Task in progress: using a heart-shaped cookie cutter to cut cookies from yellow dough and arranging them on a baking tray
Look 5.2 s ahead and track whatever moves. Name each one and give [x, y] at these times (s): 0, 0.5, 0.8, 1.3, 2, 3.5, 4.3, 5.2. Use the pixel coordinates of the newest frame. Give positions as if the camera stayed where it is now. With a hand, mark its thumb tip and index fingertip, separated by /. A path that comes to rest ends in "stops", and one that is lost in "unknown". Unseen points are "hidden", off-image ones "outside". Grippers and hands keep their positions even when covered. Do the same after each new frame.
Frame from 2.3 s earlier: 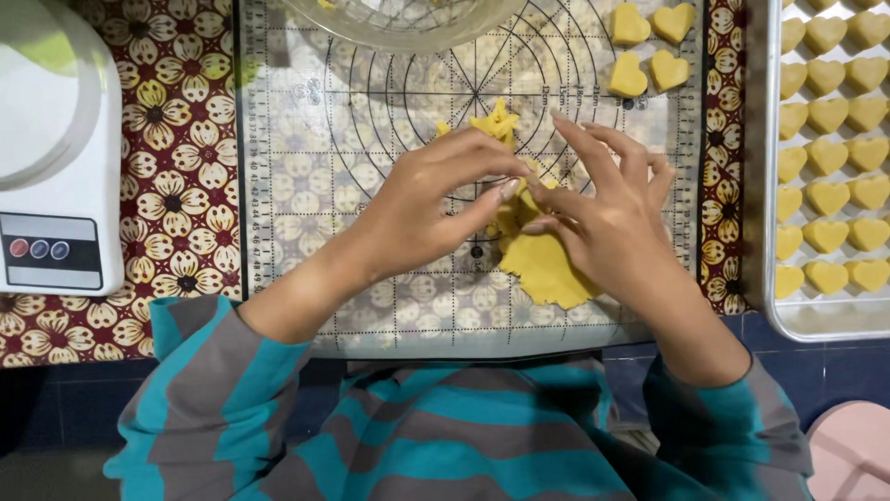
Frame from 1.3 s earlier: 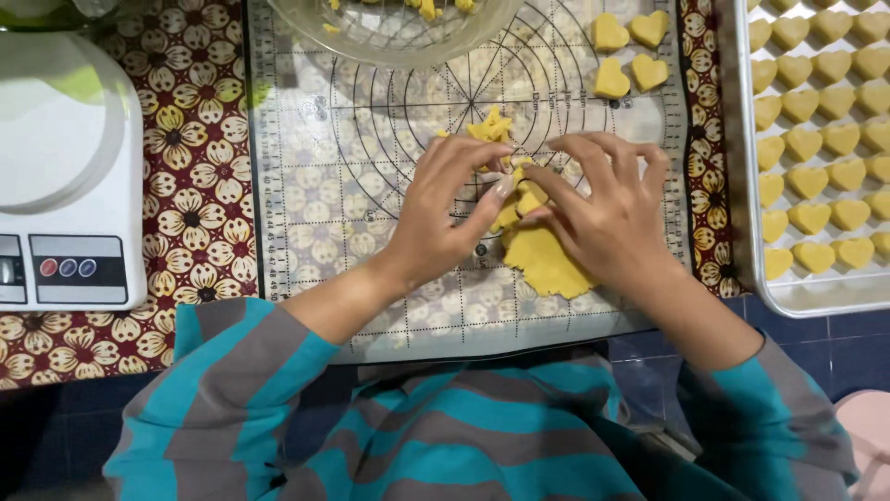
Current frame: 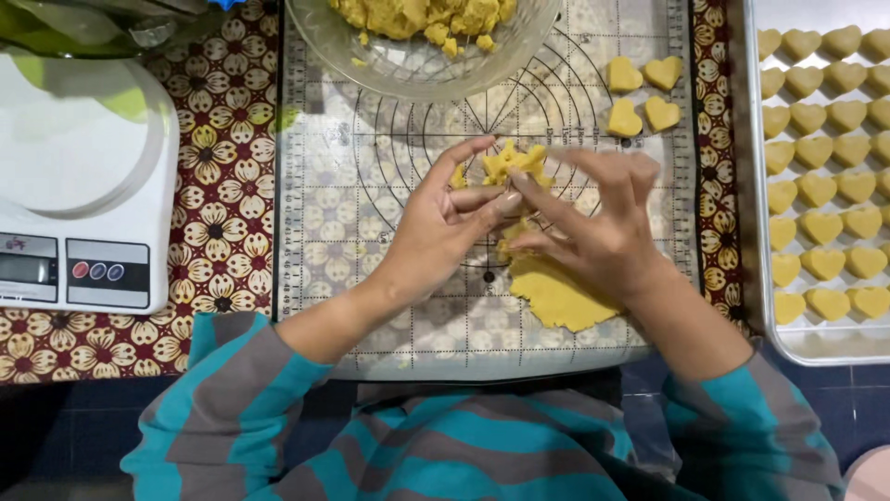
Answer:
metal heart-shaped cookie cutter: [513, 203] [512, 197] [489, 160] [521, 206] [516, 208] [621, 283] [548, 277] [546, 276]
yellow dough heart: [512, 203] [511, 197] [487, 161] [518, 209] [513, 211] [589, 111] stops
left hand: [515, 203]/[496, 136] [501, 196]/[492, 134] [466, 168]/[468, 108] [509, 210]/[503, 137] [523, 222]/[513, 166] unknown
right hand: [504, 240]/[516, 183] [506, 234]/[521, 132] [506, 234]/[508, 153] [516, 233]/[528, 175] [510, 230]/[530, 183] [621, 297]/[614, 259] [546, 295]/[555, 255] [542, 285]/[549, 266]

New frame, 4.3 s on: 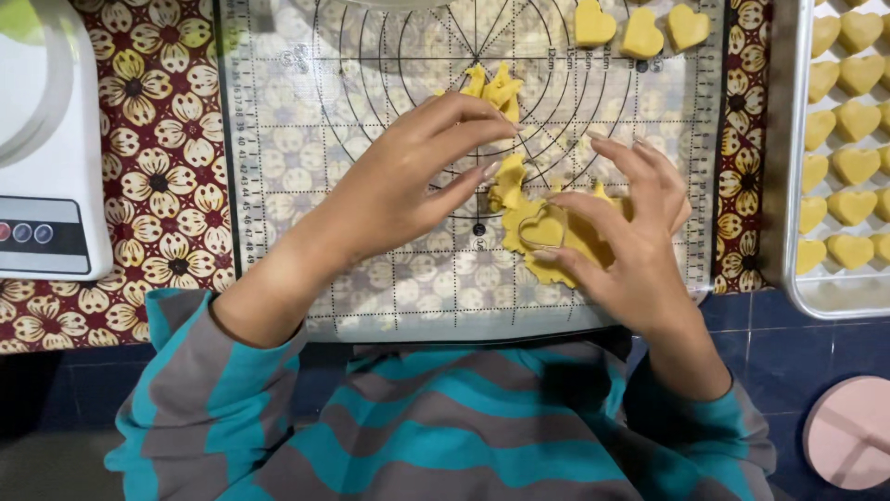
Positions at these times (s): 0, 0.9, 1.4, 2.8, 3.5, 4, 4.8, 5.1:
metal heart-shaped cookie cutter: [542, 231] [540, 230] [537, 228] [580, 201] [582, 224] [585, 218] [709, 215] [719, 241]
yellow dough heart: [542, 231] [542, 231] [542, 231] [580, 203] [584, 226] [587, 218] [629, 30] outside
left hand: [486, 170]/[518, 131] [522, 368]/[530, 360] [506, 373]/[531, 365] [538, 212]/[541, 148] [587, 227]/[586, 147] [589, 237]/[589, 158] [642, 45]/[644, 4] outside
right hand: [539, 252]/[550, 206] [535, 240]/[544, 218] [537, 234]/[541, 218] [607, 195]/[614, 139] [571, 234]/[583, 187] [584, 217]/[600, 185] [694, 235]/[744, 176] [707, 256]/[750, 210]

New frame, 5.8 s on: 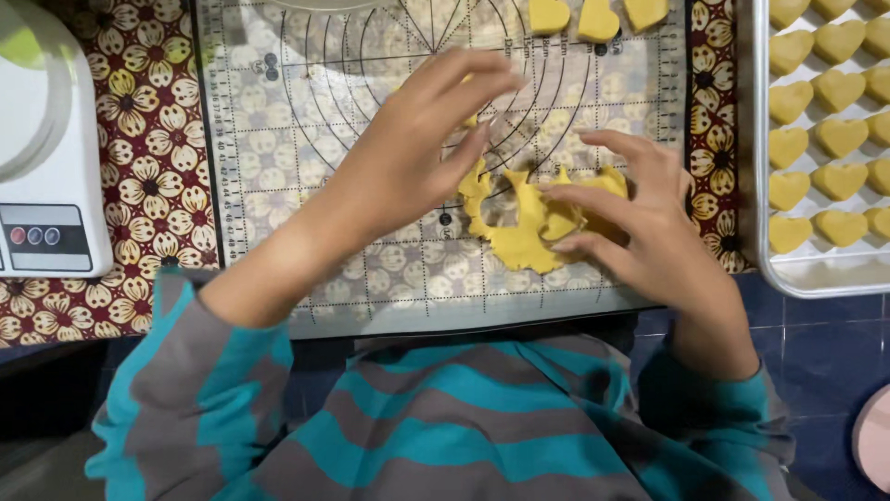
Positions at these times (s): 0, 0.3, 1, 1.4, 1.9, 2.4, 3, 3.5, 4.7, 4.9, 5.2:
metal heart-shaped cookie cutter: [559, 220] [542, 217] [543, 216] [542, 216] [533, 186] [520, 190] [545, 124] [477, 194] [487, 191] [499, 194] [500, 193]
yellow dough heart: [559, 221] [559, 221] [559, 221] [559, 221] [541, 190] [527, 192] [547, 124] [483, 188] [491, 187] [502, 191] [502, 188]
left hand: [494, 124]/[526, 79] [459, 173]/[486, 139] [513, 350]/[534, 333] [502, 365]/[523, 348] [494, 376]/[517, 359] [498, 377]/[528, 357] [516, 311]/[543, 271] [489, 221]/[497, 176] [482, 215]/[500, 167] [497, 221]/[507, 162] [504, 217]/[497, 133]
right hand: [560, 244]/[545, 197] [552, 235]/[524, 187] [536, 237]/[541, 205] [536, 231]/[535, 199] [528, 191]/[548, 151] [524, 213]/[521, 140] [547, 134]/[558, 119] [493, 249]/[496, 181] [479, 226]/[486, 146] [504, 202]/[514, 151] [502, 200]/[512, 154]

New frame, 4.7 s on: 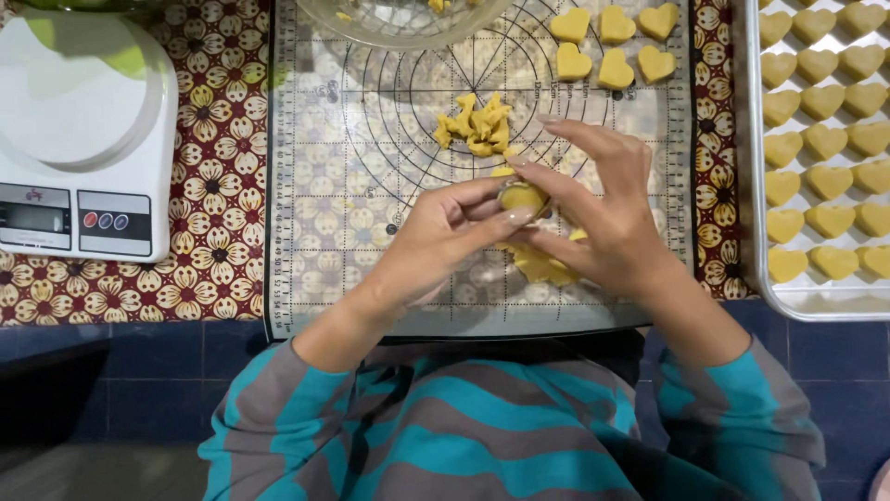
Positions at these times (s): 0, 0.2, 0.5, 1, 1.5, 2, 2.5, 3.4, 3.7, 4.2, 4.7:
metal heart-shaped cookie cutter: [523, 200] [535, 202] [537, 200] [538, 217] [609, 231] [676, 261] [625, 234] [614, 228] [611, 227] [610, 214] [606, 219]
yellow dough heart: [523, 200] [535, 203] [536, 200] [534, 217] [576, 219] [596, 94] [585, 109] stops
left hand: [519, 219]/[534, 182] [534, 223]/[542, 176] [542, 218]/[536, 151] [548, 226]/[542, 162] [574, 241]/[586, 180] [609, 109]/[620, 81] [575, 178]/[611, 143] [611, 332]/[633, 326] [606, 321]/[634, 309] [594, 334]/[632, 319] [608, 337]/[633, 317]
right hand: [512, 233]/[525, 161] [538, 209]/[551, 165] [537, 206]/[549, 167] [544, 239]/[559, 194] [593, 237]/[638, 200] [671, 274]/[689, 226] [631, 246]/[617, 204] [609, 240]/[615, 218] [632, 226]/[614, 219] [607, 210]/[629, 175] [601, 216]/[602, 202]

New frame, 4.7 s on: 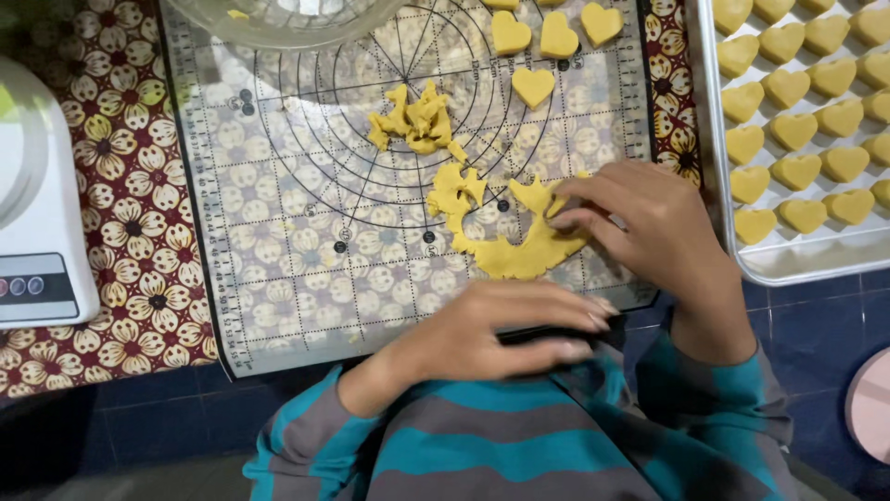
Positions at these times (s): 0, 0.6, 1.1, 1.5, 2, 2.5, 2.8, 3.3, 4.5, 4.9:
metal heart-shaped cookie cutter: [565, 212] [536, 247] [545, 249] [537, 239] [575, 160] hidden hidden hidden hidden hidden
yellow dough heart: [533, 86] [533, 86] [533, 86] [533, 86] [533, 86] [533, 86] [526, 83] outside outside outside
yellow dough heart: [562, 210] [536, 242] [538, 241] [531, 230] [423, 189] [447, 197] [488, 234] outside outside outside
left hand: [575, 349]/[599, 326] [535, 254]/[524, 176] [548, 254]/[522, 175] [528, 257]/[512, 174] [398, 229]/[395, 158] [420, 245]/[425, 171] [478, 297]/[480, 210] outside outside outside
right hand: [559, 209]/[558, 193] [535, 260]/[538, 204] [539, 255]/[542, 220] [533, 251]/[542, 211] [550, 164]/[544, 112] [525, 108]/[543, 76] [516, 91]/[529, 67] outside outside outside

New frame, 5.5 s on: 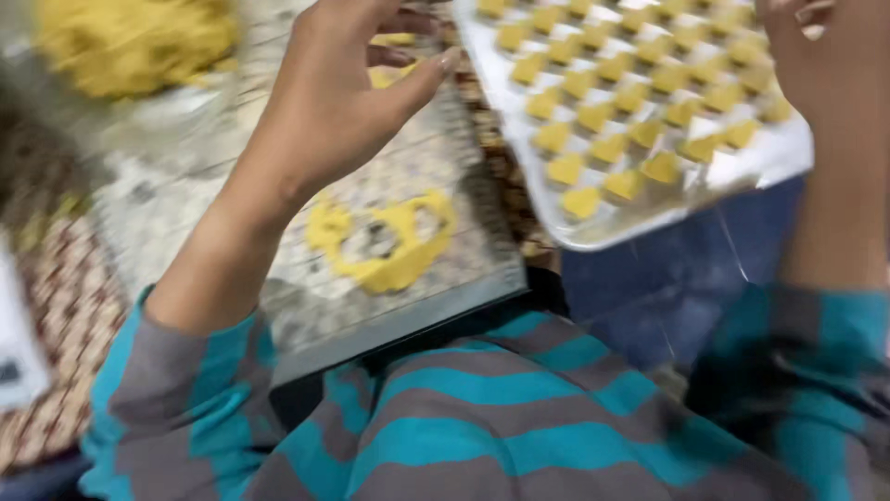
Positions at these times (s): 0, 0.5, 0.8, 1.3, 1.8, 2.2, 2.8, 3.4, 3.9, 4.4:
yellow dough heart: [338, 51] [338, 51] hidden hidden hidden outside [738, 17] [764, 51] [773, 54] [831, 41]
yellow dough heart: [377, 38] [377, 38] [377, 38] [373, 28] [369, 31] [387, 0] outside [853, 9] [854, 11] hidden
left hand: [447, 61]/outside [330, 88]/[333, 70] [319, 71]/[336, 28] [336, 61]/[354, 38] [351, 60]/[352, 45] [358, 20]/[344, 12] [753, 25]/outside [766, 56]/[776, 30] [778, 59]/[790, 31] [829, 47]/[858, 6]
right hand: outside [394, 60]/[394, 39] [385, 22]/outside [376, 42]/[394, 32] [368, 40]/[374, 20] outside outside outside [846, 20]/outside outside

